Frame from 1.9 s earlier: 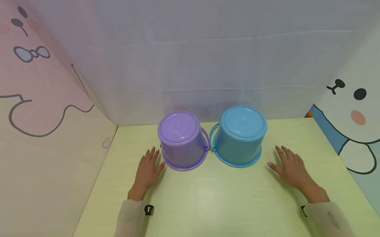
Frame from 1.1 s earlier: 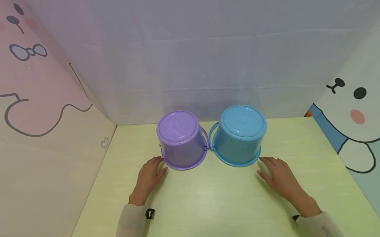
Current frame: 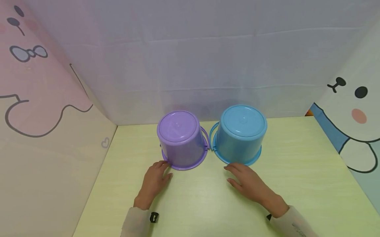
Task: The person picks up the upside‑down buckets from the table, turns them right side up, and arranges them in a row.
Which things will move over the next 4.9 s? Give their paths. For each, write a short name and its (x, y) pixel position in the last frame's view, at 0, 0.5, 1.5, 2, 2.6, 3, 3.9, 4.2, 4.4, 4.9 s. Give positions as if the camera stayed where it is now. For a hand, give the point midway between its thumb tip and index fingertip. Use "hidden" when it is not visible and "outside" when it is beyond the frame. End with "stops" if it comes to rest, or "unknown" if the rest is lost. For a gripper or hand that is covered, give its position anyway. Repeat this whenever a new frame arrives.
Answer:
right hand: (225, 174) (211, 174) (198, 170) (197, 170) (198, 169) (198, 167) (198, 168) (198, 167) (197, 166) (198, 164)

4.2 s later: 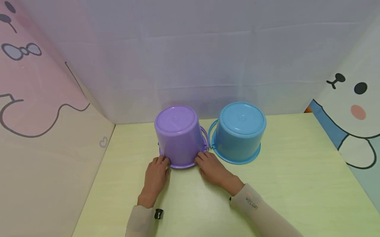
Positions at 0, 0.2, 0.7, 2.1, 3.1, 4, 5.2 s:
purple plastic bucket: (180, 137) (180, 136) (181, 135) (181, 132) (182, 128) (182, 135) (181, 136)
left hand: (167, 168) (167, 167) (166, 165) (164, 159) (162, 149) (162, 144) (157, 146)
right hand: (197, 166) (197, 164) (197, 162) (196, 157) (198, 150) (198, 146) (204, 154)

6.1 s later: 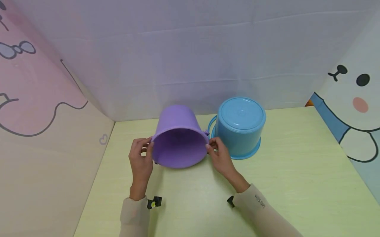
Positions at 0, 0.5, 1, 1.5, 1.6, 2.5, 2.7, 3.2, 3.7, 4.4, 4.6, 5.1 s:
purple plastic bucket: (179, 137) (178, 137) (177, 139) (176, 141) (175, 140) (173, 136) (172, 135) (172, 132) (171, 129) stops
left hand: (152, 141) (149, 141) (147, 141) (144, 140) (143, 140) (142, 137) (142, 136) (141, 133) (142, 129) (142, 125) stops
right hand: (206, 145) (205, 146) (205, 139) (204, 141) (204, 139) (201, 133) (201, 131) (198, 124) (197, 121) (196, 116) stops

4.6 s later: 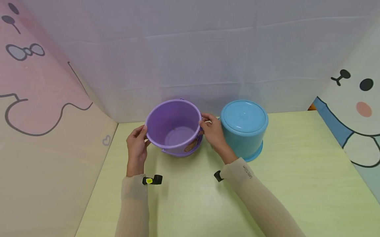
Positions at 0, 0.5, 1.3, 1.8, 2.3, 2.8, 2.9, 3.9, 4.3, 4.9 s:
left hand: (146, 126) (146, 125) (147, 133) (162, 149) (183, 156) (204, 157) (207, 158) (223, 161) stops
right hand: (199, 118) (198, 116) (204, 132) (213, 149) (224, 159) (241, 162) (244, 162) (250, 165) stops

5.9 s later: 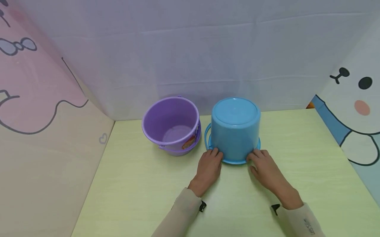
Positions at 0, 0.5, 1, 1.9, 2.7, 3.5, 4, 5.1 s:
blue plastic bucket: (235, 131) (234, 129) (233, 127) (233, 124) (233, 120) (233, 124) (233, 125) (232, 128)
left hand: (219, 160) (219, 160) (218, 158) (217, 153) (217, 147) (216, 143) (215, 143) (214, 141)
right hand: (248, 165) (248, 161) (253, 157) (255, 153) (256, 141) (257, 137) stops

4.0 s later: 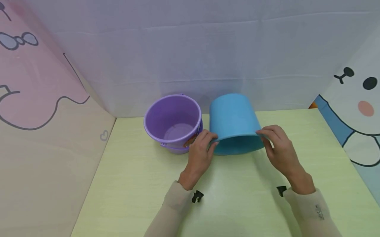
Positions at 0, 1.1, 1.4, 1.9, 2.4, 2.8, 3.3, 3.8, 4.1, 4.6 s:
blue plastic bucket: (235, 124) (235, 127) (235, 127) (235, 126) (234, 127) (235, 128) (236, 130) (238, 134) stops
right hand: (259, 136) (259, 135) (264, 135) (267, 138) (263, 144) (261, 146) (264, 145) (267, 142) stops

